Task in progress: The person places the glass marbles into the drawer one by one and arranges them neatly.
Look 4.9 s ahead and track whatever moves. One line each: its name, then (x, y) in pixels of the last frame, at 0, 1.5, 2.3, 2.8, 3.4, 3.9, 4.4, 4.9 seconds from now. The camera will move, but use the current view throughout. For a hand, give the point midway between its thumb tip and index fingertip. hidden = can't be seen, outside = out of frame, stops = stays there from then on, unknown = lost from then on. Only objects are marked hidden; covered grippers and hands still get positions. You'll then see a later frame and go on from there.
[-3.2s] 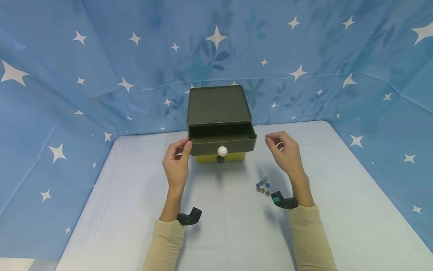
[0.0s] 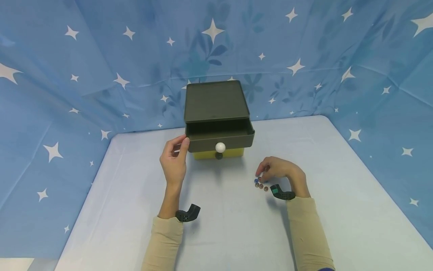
reddish-brown glass marble: (259, 178) (257, 174) (258, 167) (259, 159) (260, 154) (260, 150) (260, 146) (260, 136)
right hand: (264, 179) (263, 173) (263, 165) (264, 159) (265, 154) (266, 150) (266, 145) (266, 137)

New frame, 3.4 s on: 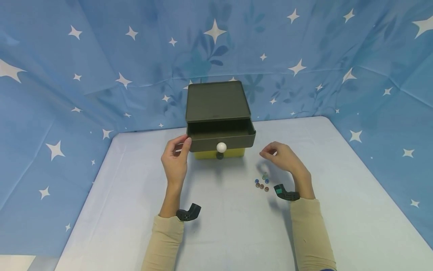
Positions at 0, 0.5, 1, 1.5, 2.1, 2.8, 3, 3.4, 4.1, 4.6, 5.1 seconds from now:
reddish-brown glass marble: (260, 154) (261, 150) (261, 146) (262, 136) hidden hidden hidden hidden hidden hidden hidden
right hand: (266, 154) (267, 150) (267, 146) (267, 137) (258, 132) (256, 132) (256, 132) (257, 132) (268, 130) (269, 134) (267, 138)

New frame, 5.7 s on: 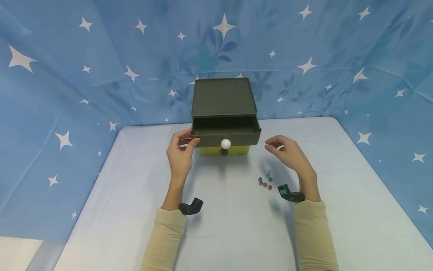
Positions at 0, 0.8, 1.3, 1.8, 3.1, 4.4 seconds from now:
right hand: (270, 145) (271, 156) (272, 163) (273, 171) (273, 174) (272, 163)

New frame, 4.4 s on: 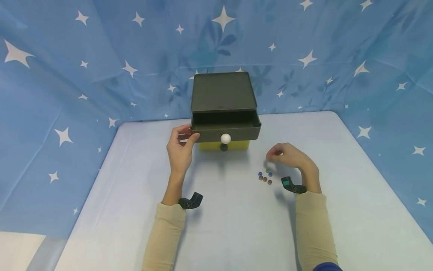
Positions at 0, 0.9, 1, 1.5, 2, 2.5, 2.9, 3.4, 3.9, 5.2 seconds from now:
pale clear glass marble: (267, 160) (270, 141) (270, 138) (270, 132) (268, 127) (263, 123) hidden hidden hidden hidden
right hand: (272, 158) (275, 140) (275, 139) (275, 132) (273, 127) (268, 124) (265, 124) (265, 124) (264, 124) (270, 125)

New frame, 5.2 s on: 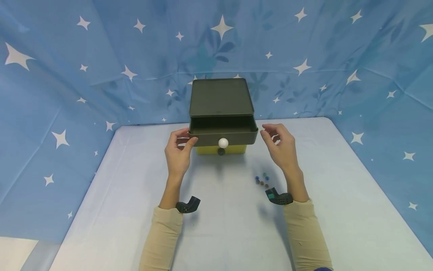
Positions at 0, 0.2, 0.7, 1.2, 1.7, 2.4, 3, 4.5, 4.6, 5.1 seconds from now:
right hand: (267, 129) (269, 130) (272, 134) (270, 138) (267, 151) (266, 161) (268, 168) (267, 177) (267, 176) (266, 173)

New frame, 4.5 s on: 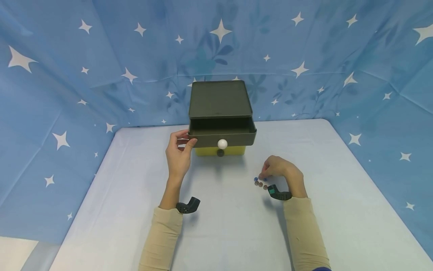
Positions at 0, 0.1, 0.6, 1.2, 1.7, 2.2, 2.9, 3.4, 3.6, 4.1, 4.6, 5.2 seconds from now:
green glass marble: (262, 177) (262, 177) (261, 174) (261, 165) (261, 158) (261, 147) (261, 132) hidden hidden hidden hidden hidden
right hand: (266, 178) (265, 177) (265, 174) (265, 165) (266, 157) (266, 147) (267, 133) (258, 132) (258, 132) (258, 131) (258, 131) (261, 130)

